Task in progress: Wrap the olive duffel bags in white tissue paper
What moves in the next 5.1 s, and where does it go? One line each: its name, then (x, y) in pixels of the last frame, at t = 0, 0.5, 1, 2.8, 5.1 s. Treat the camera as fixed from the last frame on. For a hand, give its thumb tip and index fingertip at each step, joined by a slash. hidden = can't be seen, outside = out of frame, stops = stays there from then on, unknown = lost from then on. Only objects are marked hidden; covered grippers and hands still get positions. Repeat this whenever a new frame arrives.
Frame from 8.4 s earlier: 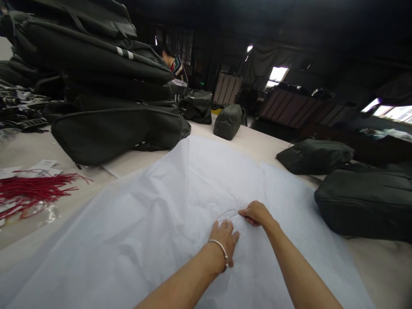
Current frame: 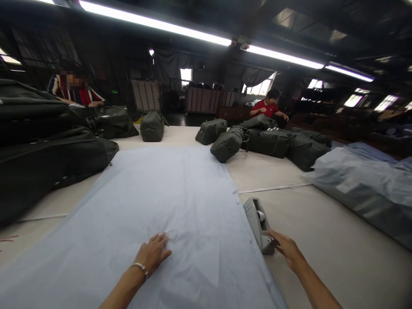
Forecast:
left hand: (167, 252)/(168, 239) (165, 256)/(169, 239) (172, 260)/(171, 239) outside/(136, 297) unknown
right hand: (270, 229)/(269, 233) (279, 245)/(278, 246) (221, 218)/(225, 217) unknown

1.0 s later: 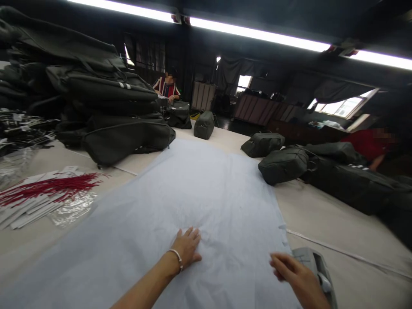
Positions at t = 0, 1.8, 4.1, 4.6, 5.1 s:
white tissue paper sheet: (190, 225) (190, 225) hidden hidden (164, 266)
left hand: (199, 259)/(202, 237) outside/(170, 275) unknown

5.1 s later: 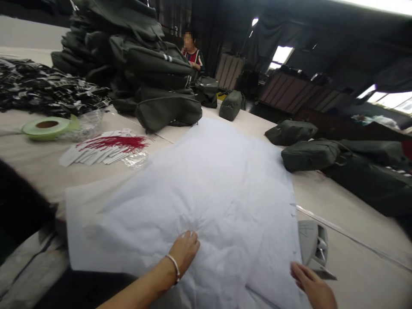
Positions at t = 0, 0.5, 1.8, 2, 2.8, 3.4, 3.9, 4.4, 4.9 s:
white tissue paper sheet: (196, 206) (194, 204) (218, 178) (220, 176) (216, 199) (207, 203) (202, 216) (307, 271) (307, 271)
left hand: (191, 247)/(196, 244) (194, 248)/(197, 245) (228, 193)/(223, 177) (229, 186)/(222, 178) (181, 252)/(187, 238) (187, 265)/(191, 258) (181, 272)/(188, 268) (183, 292)/(189, 262) outside/(190, 266)
right hand: (292, 264)/(293, 267) (221, 212)/(224, 213) (234, 169)/(239, 163) (239, 168)/(246, 162) (221, 290)/(219, 273) (205, 282)/(192, 277) (308, 293)/(300, 282) (306, 289)/(306, 266) outside

